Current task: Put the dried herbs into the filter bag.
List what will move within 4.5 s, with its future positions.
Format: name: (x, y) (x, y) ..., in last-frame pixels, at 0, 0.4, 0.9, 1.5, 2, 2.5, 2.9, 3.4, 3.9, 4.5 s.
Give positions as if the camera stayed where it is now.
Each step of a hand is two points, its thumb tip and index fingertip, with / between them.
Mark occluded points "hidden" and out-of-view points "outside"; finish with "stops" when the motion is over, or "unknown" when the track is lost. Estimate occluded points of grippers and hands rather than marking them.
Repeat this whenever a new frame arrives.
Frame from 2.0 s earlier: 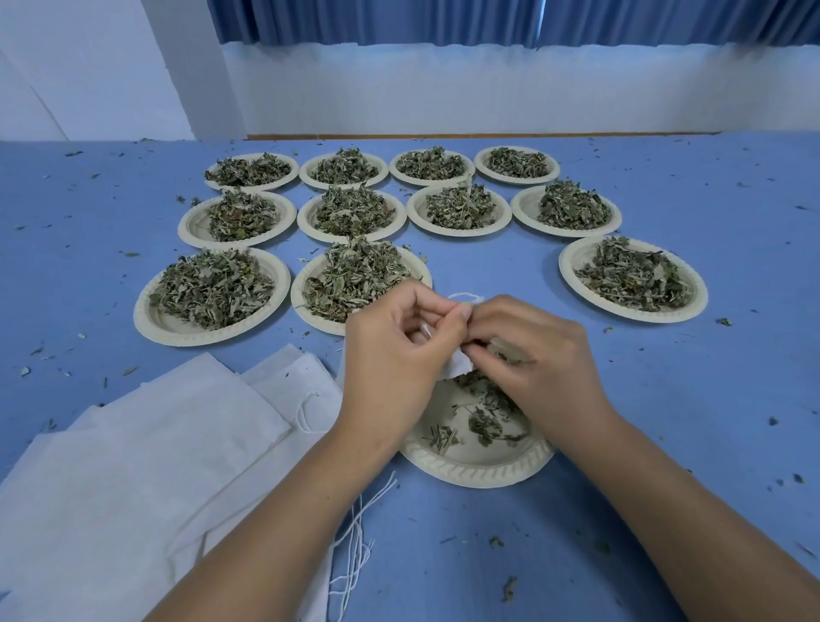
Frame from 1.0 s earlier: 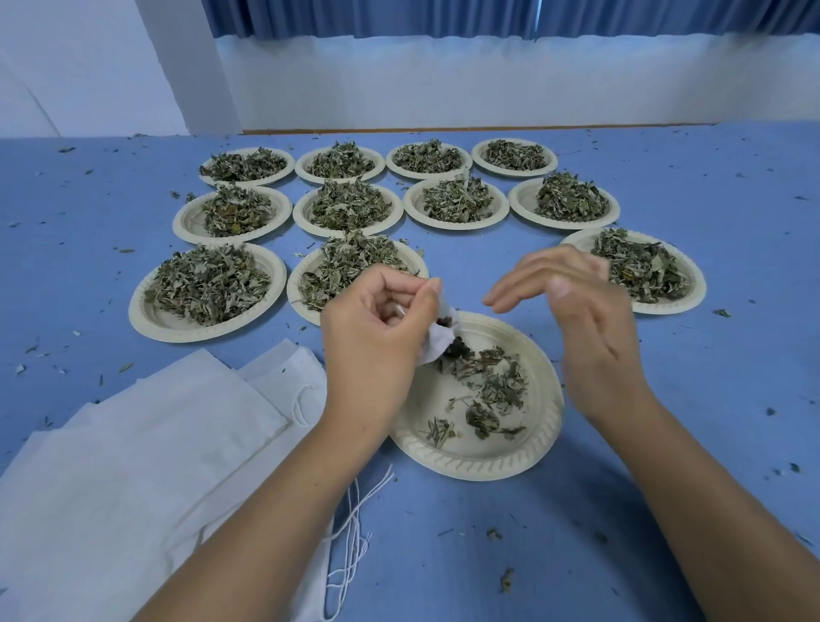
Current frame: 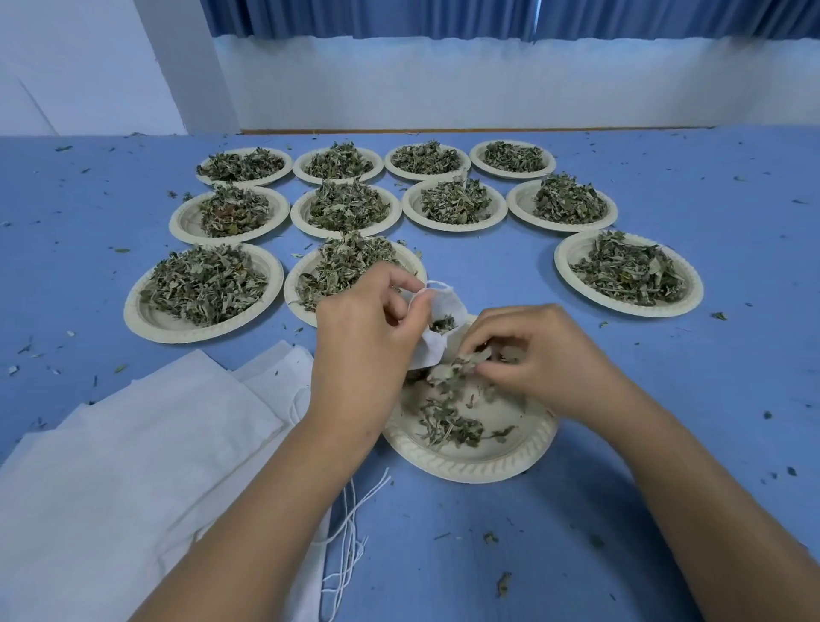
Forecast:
white drawstring filter bag: (436, 328) (446, 359) (447, 362) (444, 328) (444, 320) (448, 322) (450, 323) (450, 321) (452, 321) (449, 330)
bunch of dried herbs: (451, 404) (456, 416) (456, 416) (456, 416) (456, 416) (456, 416) (456, 416) (431, 410) (445, 427) (500, 331)
left hand: (426, 287)/(422, 289) (452, 305)/(447, 317) (451, 304)/(451, 315) (429, 285)/(430, 302) (424, 278)/(425, 295) (431, 281)/(432, 297) (433, 282)/(435, 297) (433, 281)/(431, 299) (433, 283)/(435, 298) (434, 288)/(433, 305)
right hand: (468, 368)/(459, 362) (482, 333)/(467, 319) (459, 342)/(447, 338) (519, 322)/(471, 316) (538, 316)/(499, 334) (524, 334)/(490, 355) (533, 358)/(507, 389) (469, 401)/(454, 403) (432, 439)/(413, 429) (478, 337)/(479, 317)

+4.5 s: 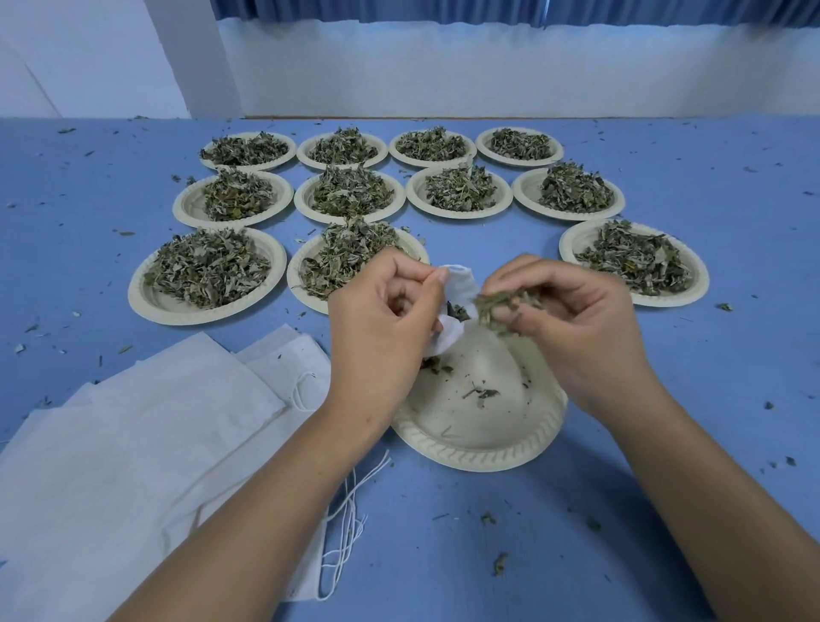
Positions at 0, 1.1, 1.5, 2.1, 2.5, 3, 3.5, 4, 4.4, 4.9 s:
white drawstring filter bag: (451, 314) (451, 339) (449, 338) (440, 294) (438, 291) (437, 292) (436, 292) (451, 324) (447, 334) (473, 303)
bunch of dried herbs: (502, 305) (470, 319) (468, 326) (444, 291) (440, 289) (438, 289) (439, 289) (461, 310) hidden hidden
left hand: (437, 272)/(436, 289) (448, 274)/(451, 290) (446, 277)/(450, 290) (415, 254)/(417, 271) (412, 252)/(415, 266) (411, 250)/(412, 267) (411, 250)/(412, 267) (445, 275)/(444, 290) (449, 274)/(448, 286) (481, 297)/(474, 309)
right hand: (480, 321)/(482, 299) (454, 341)/(442, 313) (477, 320)/(451, 315) (461, 372)/(433, 376) (402, 408)/(391, 363) (410, 407)/(401, 405) (425, 383)/(410, 391) (477, 304)/(474, 295) (454, 307)/(441, 325) (440, 342)/(430, 353)

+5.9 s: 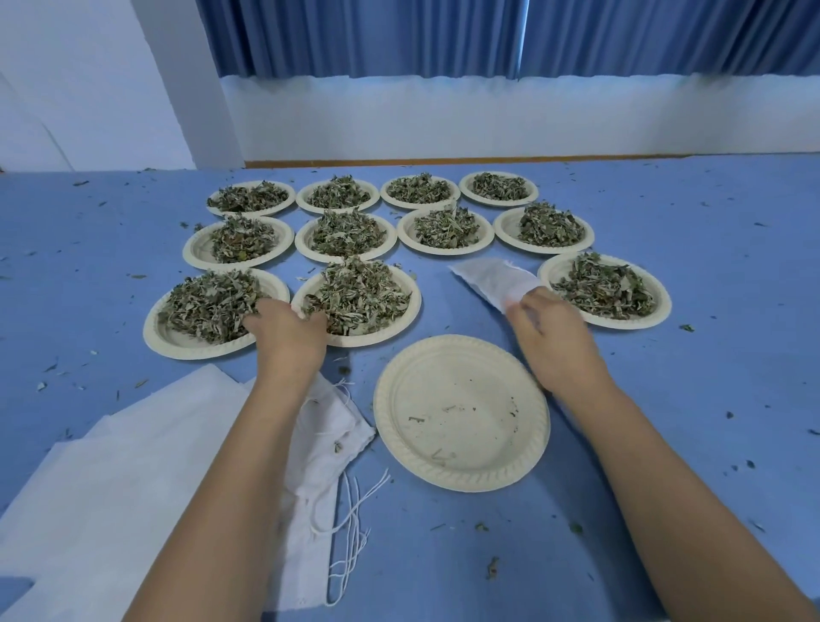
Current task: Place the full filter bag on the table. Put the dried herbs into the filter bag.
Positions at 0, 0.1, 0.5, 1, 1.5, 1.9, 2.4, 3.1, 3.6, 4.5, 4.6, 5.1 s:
white drawstring filter bag: (323, 417) (323, 417) (323, 417) (323, 417) (323, 417) (315, 432) (366, 315) (445, 314) (450, 309) (425, 337) (425, 337) (440, 333)
paper plate of dried herbs: (356, 303) (355, 301) (375, 312) (429, 386) (462, 416) stops
left hand: (316, 310)/(282, 311) (313, 309)/(279, 306) (310, 305)/(305, 293) (368, 338)/(389, 320) (343, 345)/(375, 355) (337, 424)/(360, 420) (366, 298)/(382, 297) (487, 370)/(456, 318) (455, 343)/(444, 310) (421, 313)/(426, 314) (429, 317)/(437, 319) (454, 330)/(446, 319)
right hand: (506, 297)/(515, 328) (532, 285)/(526, 326) (535, 280)/(511, 321) (509, 319)/(483, 321) (481, 355)/(473, 345) (478, 352)/(471, 344) (477, 305)/(462, 305) (470, 327)/(467, 324) (479, 316)/(466, 317) (454, 337)/(459, 341) (447, 343)/(450, 349) (448, 348)/(448, 349)

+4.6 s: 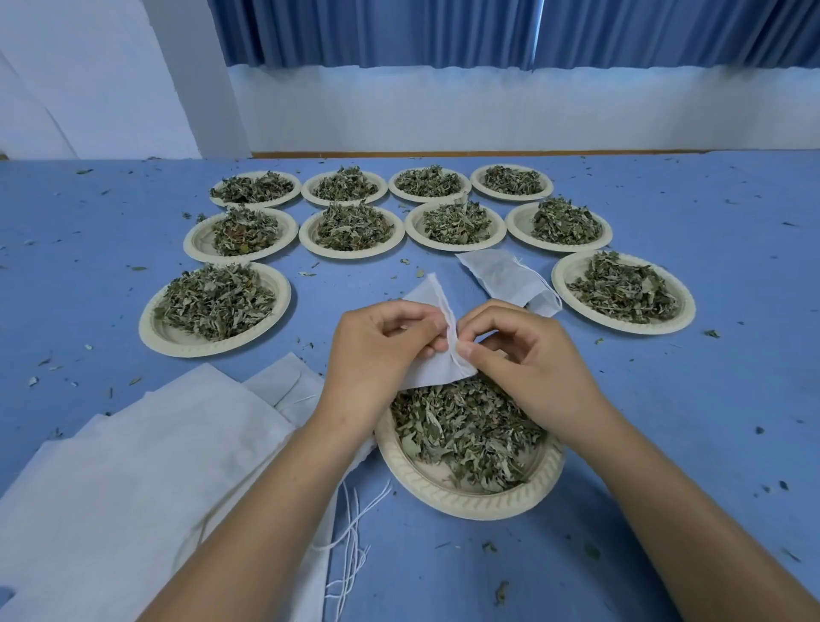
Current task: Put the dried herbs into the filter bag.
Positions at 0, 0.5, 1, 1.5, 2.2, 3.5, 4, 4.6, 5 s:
white drawstring filter bag: (433, 340) (448, 336) (449, 337) (369, 314) (437, 343) (392, 327) (393, 328) (424, 328) (446, 339)
bunch of dried herbs: hidden hidden hidden (495, 387) (486, 346) (471, 368) (474, 370) (474, 379) (474, 355)
left hand: (437, 319)/(445, 321) (464, 333)/(456, 322) (453, 331)/(457, 329) (402, 329)/(405, 336) (444, 355)/(444, 359) (455, 342)/(452, 343) (450, 360)/(458, 350) (436, 343)/(444, 340) (449, 352)/(455, 344)
right hand: (456, 347)/(460, 354) (458, 352)/(458, 353) (455, 349)/(459, 354) (471, 419)/(460, 377) (491, 350)/(489, 314) (487, 366)/(459, 354) (493, 367)/(466, 348) (450, 420)/(454, 367) (484, 349)/(471, 335)

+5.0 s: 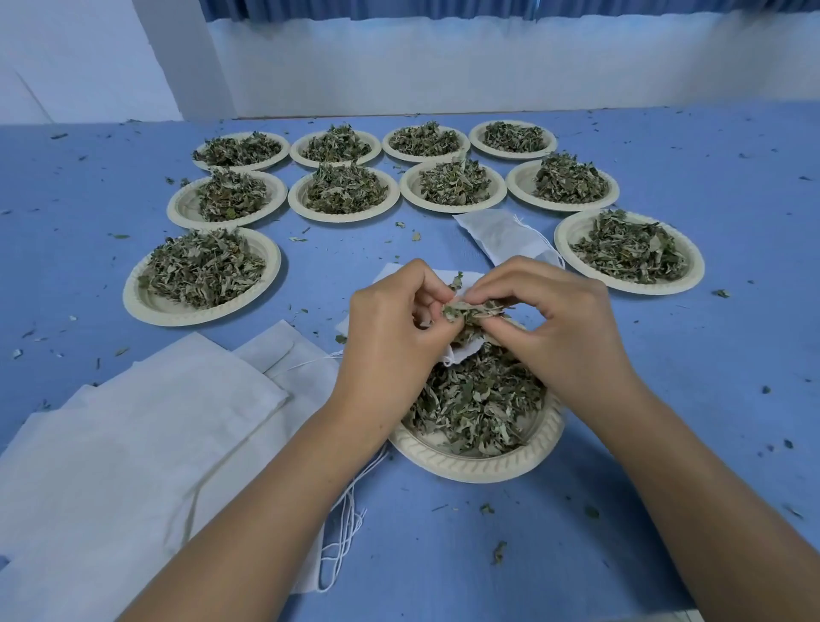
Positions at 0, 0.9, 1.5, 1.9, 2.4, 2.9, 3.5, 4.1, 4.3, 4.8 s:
white drawstring filter bag: (442, 301) (422, 310) (448, 335) (464, 339) (442, 325) (445, 327) (460, 324) (462, 330) (473, 341) (452, 322)
bunch of dried herbs: (471, 317) (473, 335) (475, 348) (459, 344) (467, 345) (462, 338) (461, 334) (461, 329) (464, 348) (459, 329)
left hand: (446, 314)/(451, 306) (464, 308)/(455, 315) (462, 307)/(461, 307) (470, 305)/(485, 295) (416, 315)/(427, 296) (430, 269)/(429, 271) (464, 311)/(461, 304) (478, 306)/(476, 288) (489, 318)/(493, 307) (436, 274)/(433, 267)
right hand: (482, 311)/(468, 296) (490, 301)/(461, 271) (473, 321)/(465, 322) (474, 315)/(461, 314) (470, 314)/(458, 312) (465, 309)/(457, 311) (468, 309)/(458, 313) (471, 311)/(470, 311) (473, 325)/(472, 318) (466, 314)/(471, 315)

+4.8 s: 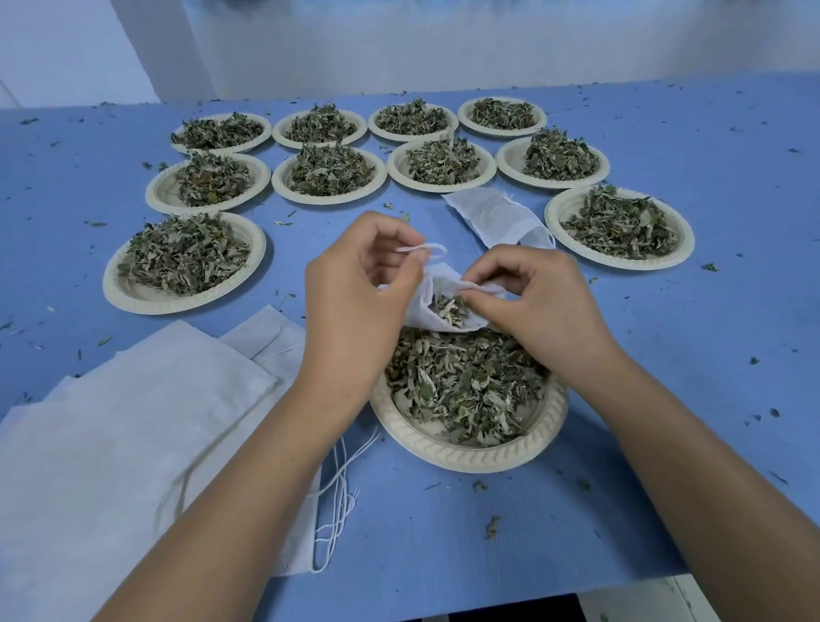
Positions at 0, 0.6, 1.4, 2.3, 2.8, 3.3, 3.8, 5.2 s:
white drawstring filter bag: (442, 301) (449, 308) (430, 290) (434, 295) (429, 294) (393, 254) (407, 260) (424, 306)
bunch of dried herbs: (448, 308) (445, 314) (443, 289) (430, 303) (407, 278) (384, 253) (397, 264) hidden
left hand: (424, 252)/(420, 245) (445, 272)/(454, 278) (388, 236)/(404, 234) (416, 267)/(424, 275) (433, 259)/(440, 277) (364, 227)/(372, 242) (383, 233)/(387, 246) (431, 261)/(422, 278)
right hand: (456, 294)/(460, 294) (456, 285)/(460, 281) (458, 290)/(460, 290) (475, 254)/(461, 262) (442, 286)/(409, 312) (443, 325)/(466, 351) (439, 380)/(427, 297) (447, 306)/(445, 276)

